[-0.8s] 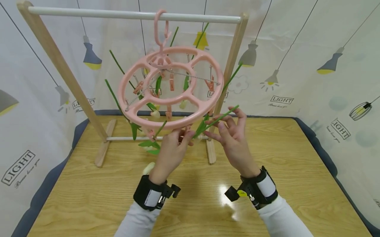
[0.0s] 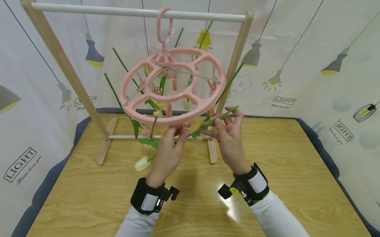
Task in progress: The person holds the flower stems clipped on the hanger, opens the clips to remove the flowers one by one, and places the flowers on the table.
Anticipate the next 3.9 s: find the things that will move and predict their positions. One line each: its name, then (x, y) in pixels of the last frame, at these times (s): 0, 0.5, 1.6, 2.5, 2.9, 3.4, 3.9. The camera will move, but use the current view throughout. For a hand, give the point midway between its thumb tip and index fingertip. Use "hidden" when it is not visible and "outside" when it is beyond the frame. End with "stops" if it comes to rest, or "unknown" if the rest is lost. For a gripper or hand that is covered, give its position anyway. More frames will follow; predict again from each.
cream artificial tulip: (194, 134) (193, 134) (193, 136) (229, 136) (244, 129) (255, 134) (263, 134)
left hand: (189, 127) (186, 126) (185, 129) (171, 126) (170, 124) stops
right hand: (220, 113) (215, 115) (208, 121) (238, 109) (251, 102) (258, 101) (264, 101)

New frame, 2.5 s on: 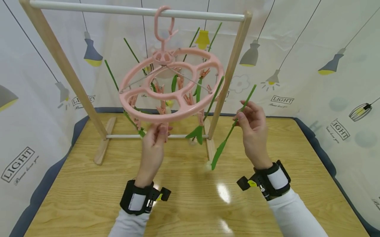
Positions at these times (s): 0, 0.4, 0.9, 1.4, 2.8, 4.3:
cream artificial tulip: (229, 135) (243, 128) (253, 133) (261, 133) (259, 157) (257, 169)
left hand: (170, 125) (169, 123) (167, 123) (167, 123) (167, 124) (163, 127)
right hand: (237, 109) (249, 101) (256, 101) (262, 100) (251, 128) (245, 143)

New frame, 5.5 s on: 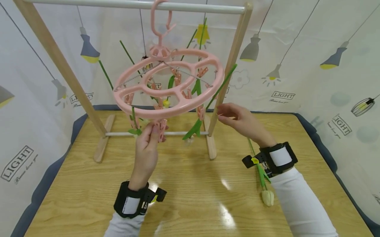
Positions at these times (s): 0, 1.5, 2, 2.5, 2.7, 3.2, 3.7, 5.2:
pink round clip hanger: (169, 80) (163, 78) stops
pale pink artificial tulip: (207, 109) (199, 117) (195, 121) (186, 126) (185, 125) (182, 125) (184, 126) (183, 129)
left hand: (164, 123) (175, 132) (188, 129) (183, 130) (181, 128) (181, 121) (182, 121) (180, 124)
right hand: (216, 114) (191, 118) (184, 128) (203, 110) (204, 110) (202, 114) (210, 108) (203, 109)

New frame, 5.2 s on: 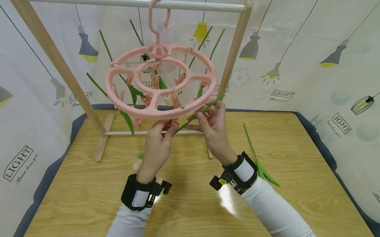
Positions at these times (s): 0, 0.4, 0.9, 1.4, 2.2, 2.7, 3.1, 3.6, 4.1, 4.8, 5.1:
pale pink artificial tulip: (182, 128) (181, 129) (184, 127) (183, 131) (207, 126) (230, 119) (246, 116) (264, 111) (278, 114) (290, 122) (290, 128)
left hand: (179, 123) (179, 125) (180, 126) (178, 125) (175, 126) (172, 126) stops
right hand: (202, 108) (196, 113) (196, 112) (198, 112) (221, 106) (241, 98) unknown

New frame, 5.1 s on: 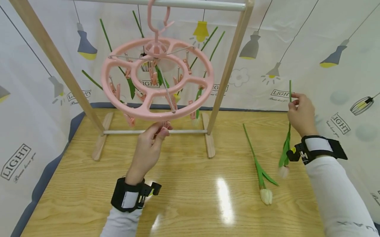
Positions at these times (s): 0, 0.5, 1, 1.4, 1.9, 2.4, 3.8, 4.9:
pale pink artificial tulip: (290, 128) (287, 141) (277, 150) (271, 156) (266, 160) (263, 163) (269, 161) (269, 161)
white artificial tulip: (203, 79) (203, 79) (203, 79) (203, 79) (203, 79) (203, 79) (203, 79) (206, 102)
left hand: (171, 128) (172, 127) (172, 127) (171, 127) (171, 128) (171, 127) (149, 119) (160, 125)
right hand: (288, 98) (277, 108) (267, 120) (260, 128) (258, 134) (255, 137) (215, 111) (209, 100)

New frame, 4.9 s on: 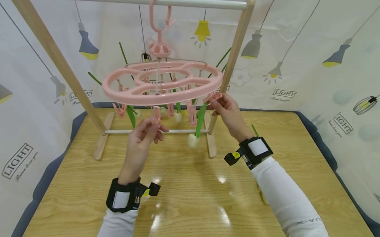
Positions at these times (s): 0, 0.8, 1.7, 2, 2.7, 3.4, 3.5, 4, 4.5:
pink round clip hanger: (162, 80) (156, 77) (145, 75) (153, 76) stops
white artificial tulip: (207, 102) (203, 110) (189, 119) (191, 122) stops
left hand: (161, 125) (174, 131) (182, 135) (182, 137) (184, 127) (189, 125) (189, 123) (188, 116) (189, 119)
right hand: (210, 100) (202, 104) (187, 122) (190, 118) (194, 119) (192, 120) (192, 120) (193, 120) (195, 118)

